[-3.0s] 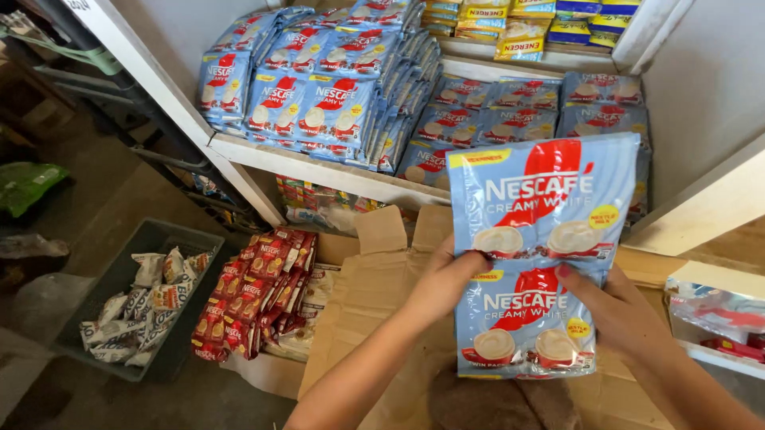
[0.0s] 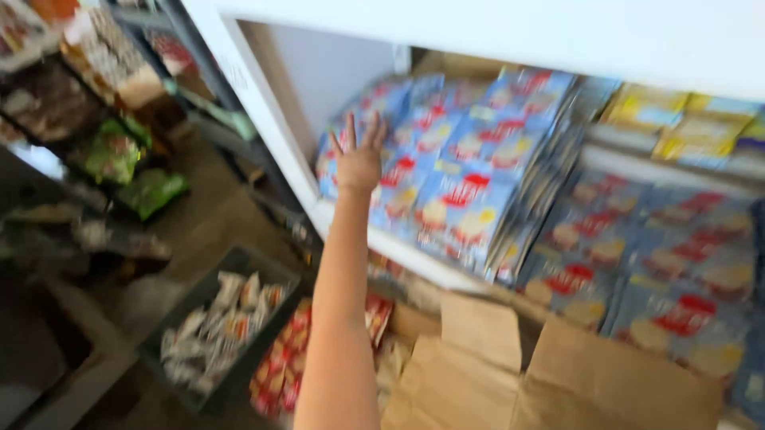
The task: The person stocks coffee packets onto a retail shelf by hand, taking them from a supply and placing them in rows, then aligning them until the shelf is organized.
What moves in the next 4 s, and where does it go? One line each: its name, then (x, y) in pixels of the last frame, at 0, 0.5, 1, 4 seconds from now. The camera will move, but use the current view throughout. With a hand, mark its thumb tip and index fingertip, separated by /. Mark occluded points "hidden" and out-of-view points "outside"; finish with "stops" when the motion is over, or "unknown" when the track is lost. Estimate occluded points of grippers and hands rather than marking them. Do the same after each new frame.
left hand: (371, 148)/(379, 115) (387, 123)/(393, 92) outside/(608, 405) outside/(521, 376)

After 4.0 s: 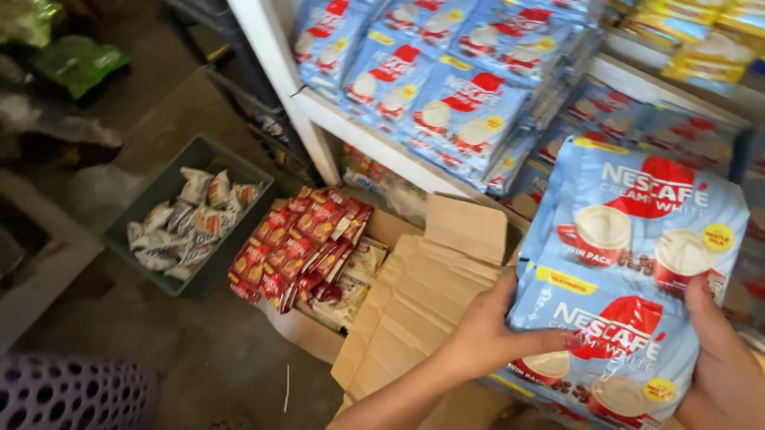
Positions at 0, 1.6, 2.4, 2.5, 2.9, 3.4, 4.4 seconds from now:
bunch of blue Nescafé Creamy White packets: (624, 284) (671, 337) (521, 211) (496, 97) outside (408, 4) outside
left hand: (565, 342)/(546, 273) (587, 398)/(589, 327) (408, 239)/(442, 178) (382, 220)/(409, 163) (371, 71)/(357, 57) (376, 78)/(355, 65) (457, 11)/outside
right hand: (696, 281)/(640, 266) outside/(740, 317) (578, 144)/(540, 154) (574, 2)/(536, 14) outside outside outside

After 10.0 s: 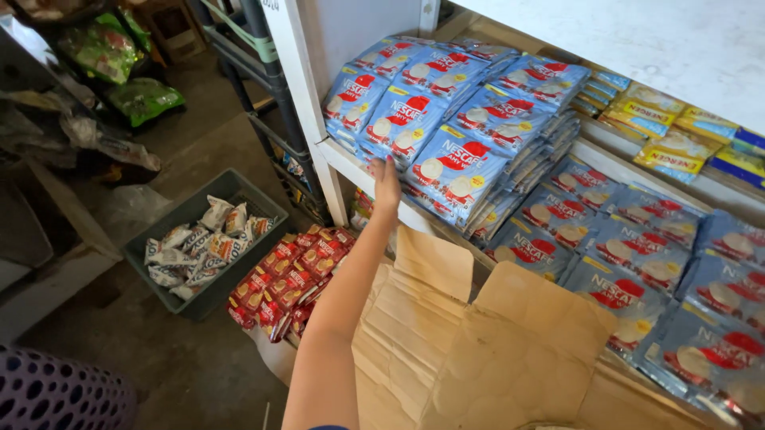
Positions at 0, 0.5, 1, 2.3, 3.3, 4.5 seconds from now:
left hand: (389, 158)/(377, 154) (504, 224)/(504, 174) (564, 383)/(574, 325) outside (432, 208)/(432, 217) (420, 253)/(406, 242)

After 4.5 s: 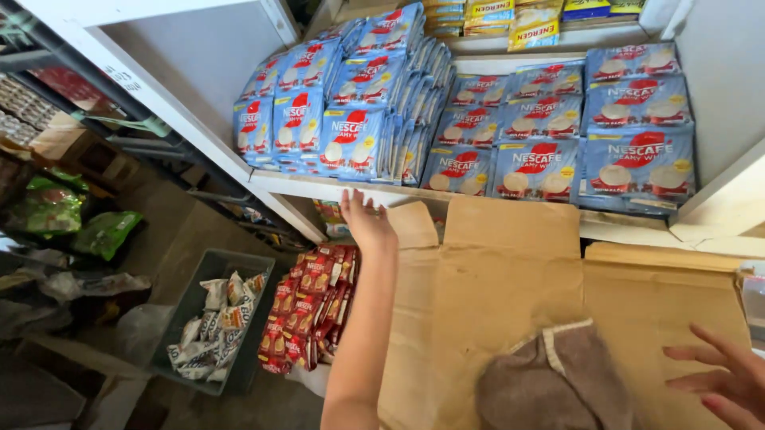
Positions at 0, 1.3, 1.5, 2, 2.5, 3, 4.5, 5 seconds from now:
left hand: (355, 194)/(345, 193) (559, 125)/(546, 114) (575, 124)/(561, 110) (572, 134)/(567, 122) (568, 135)/(568, 125) (572, 136)/(569, 125) (570, 137)/(578, 123) (572, 137)/(579, 125)
right hand: (705, 390)/(697, 328) (605, 123)/(630, 99) (591, 124)/(614, 96) (585, 130)/(588, 120) (574, 136)/(581, 132) (575, 137)/(581, 135) stops

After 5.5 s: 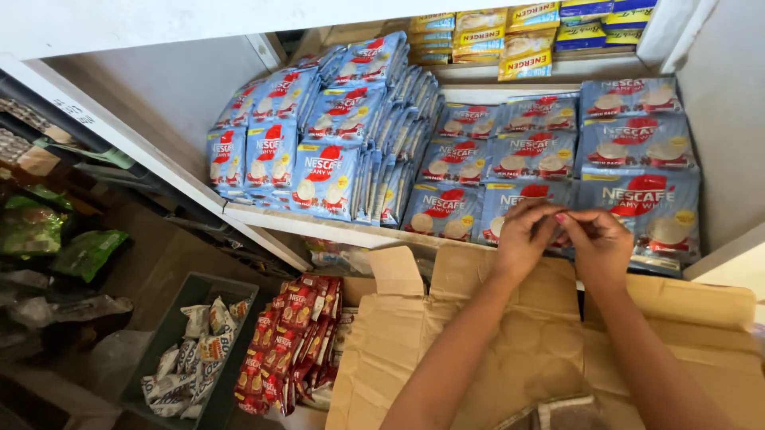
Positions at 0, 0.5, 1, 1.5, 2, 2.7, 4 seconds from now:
left hand: (556, 217)/(561, 206) (551, 214)/(550, 210) (541, 214)/(541, 210) (557, 214)/(546, 202) (559, 217)/(548, 206) stops

